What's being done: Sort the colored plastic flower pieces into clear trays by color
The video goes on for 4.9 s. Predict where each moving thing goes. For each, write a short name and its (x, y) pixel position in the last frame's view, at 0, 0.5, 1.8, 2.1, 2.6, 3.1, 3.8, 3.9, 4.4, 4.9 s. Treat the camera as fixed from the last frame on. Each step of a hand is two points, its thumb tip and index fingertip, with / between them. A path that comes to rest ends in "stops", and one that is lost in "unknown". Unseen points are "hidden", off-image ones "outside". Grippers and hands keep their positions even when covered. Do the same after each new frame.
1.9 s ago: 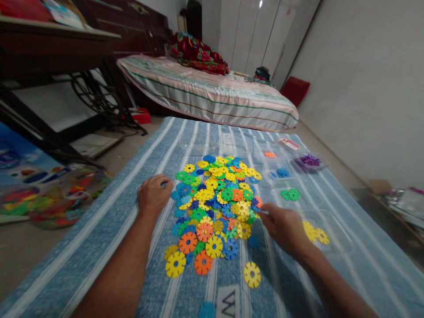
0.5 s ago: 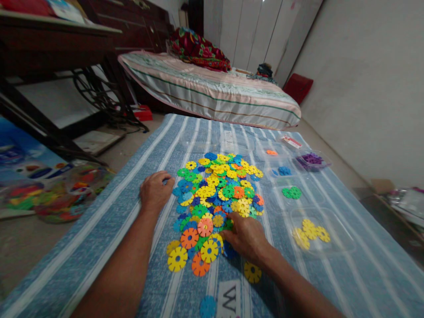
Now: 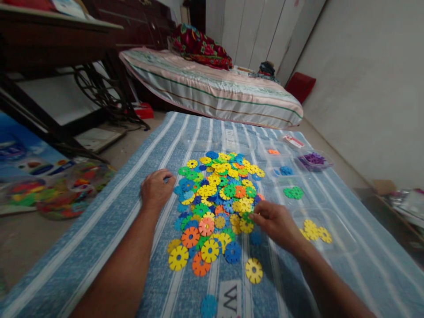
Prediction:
translucent dark yellow flower piece: hidden hidden hidden (225, 230) (234, 205) (235, 208) hidden hidden hidden (272, 192)
right hand: (251, 214)/(256, 221) (247, 217)/(245, 216) (229, 225)/(232, 234) (230, 229)/(234, 238) (237, 199)/(239, 206) (234, 195)/(236, 199) (244, 164)/(243, 161) (244, 163)/(241, 162) (247, 170)/(242, 167) (279, 188)/(272, 187)

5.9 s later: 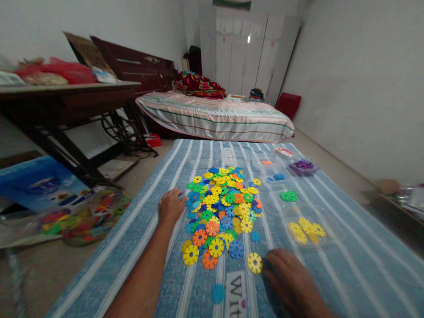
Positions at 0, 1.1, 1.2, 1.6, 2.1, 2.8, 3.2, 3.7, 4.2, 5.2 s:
orange flower piece: (212, 228) (212, 228) (212, 228) (215, 229) (214, 231) (212, 233) (227, 213) (235, 209) (237, 212) (237, 212)
yellow flower piece: (191, 254) (191, 254) (190, 260) (201, 265) hidden hidden hidden hidden hidden hidden
yellow flower piece: (216, 247) (216, 247) (216, 247) (221, 250) (226, 242) (223, 269) hidden hidden hidden hidden
left hand: (184, 197)/(184, 194) (198, 218)/(196, 212) (200, 222)/(197, 214) (207, 221)/(201, 211) (220, 211)/(215, 202) (209, 271)/(210, 244) (226, 244)/(227, 219) (227, 230)/(233, 214) (222, 221)/(223, 211) (216, 217)/(216, 211)
right hand: (270, 270)/(264, 262) (234, 233)/(232, 234) (232, 230)/(231, 233) (227, 223)/(226, 227) (232, 215)/(233, 224) (233, 216)/(234, 228) (233, 216)/(233, 228) (235, 215)/(235, 227) (233, 220)/(235, 232) (230, 229)/(234, 242)

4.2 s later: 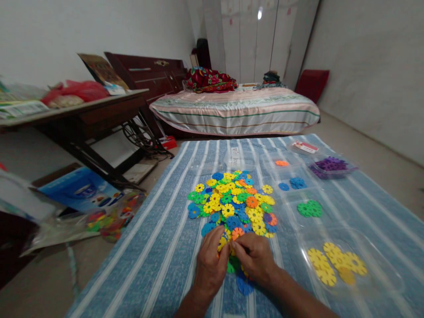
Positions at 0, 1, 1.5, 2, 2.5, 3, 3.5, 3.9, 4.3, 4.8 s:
light blue flower piece: outside outside outside outside (220, 253) hidden hidden hidden hidden hidden
left hand: (223, 243)/(225, 229) (215, 237)/(218, 228) (207, 270)/(208, 264) outside (226, 252)/(222, 250) (233, 174)/(232, 174) (214, 254)/(209, 250) (209, 255)/(211, 260) (206, 258)/(210, 257) (213, 246)/(211, 249)
right hand: (235, 242)/(238, 256) (230, 257)/(236, 271) (234, 252)/(241, 267) (234, 250)/(243, 267) (231, 247)/(240, 264) (230, 246)/(240, 263) (233, 247)/(243, 263) (233, 247)/(243, 263) (232, 246)/(243, 260) (238, 238)/(242, 253)

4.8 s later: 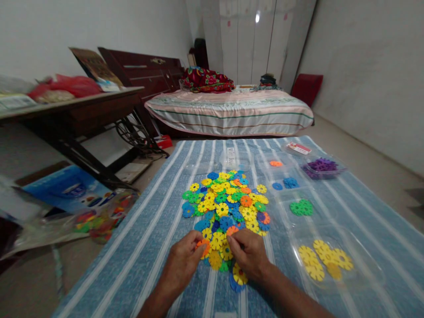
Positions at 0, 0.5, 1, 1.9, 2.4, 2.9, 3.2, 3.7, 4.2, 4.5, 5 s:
orange flower piece: (233, 232) (233, 236) (234, 237) (236, 244) stops
orange flower piece: (203, 248) (202, 245) (212, 243) (220, 242) (222, 240) (224, 239) (226, 240) (230, 241) (231, 241) (223, 236) (221, 239)
left hand: (207, 245)/(205, 249) (205, 242)/(201, 250) (216, 235)/(211, 238) (222, 238)/(217, 236) (221, 241)/(218, 234) (222, 245)/(220, 233) (224, 247)/(223, 234) (229, 246)/(226, 235) (229, 244)/(227, 237) (221, 239)/(220, 232) (216, 237)/(217, 230)
right hand: (231, 237)/(235, 252) (241, 227)/(237, 233) (240, 223)/(238, 231) (237, 225)/(236, 232) (237, 225)/(236, 233) (237, 226)/(236, 234) (236, 226)/(236, 234) (235, 225)/(236, 232) (235, 226)/(236, 234) stops

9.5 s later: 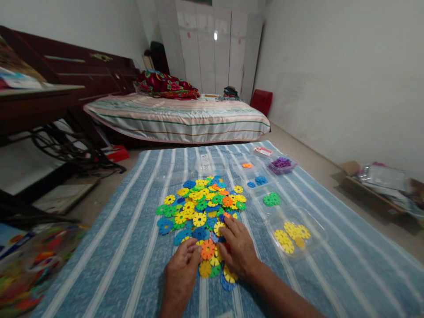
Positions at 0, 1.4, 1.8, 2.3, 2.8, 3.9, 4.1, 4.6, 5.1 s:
right hand: (222, 243)/(218, 233) (223, 243)/(217, 241) stops

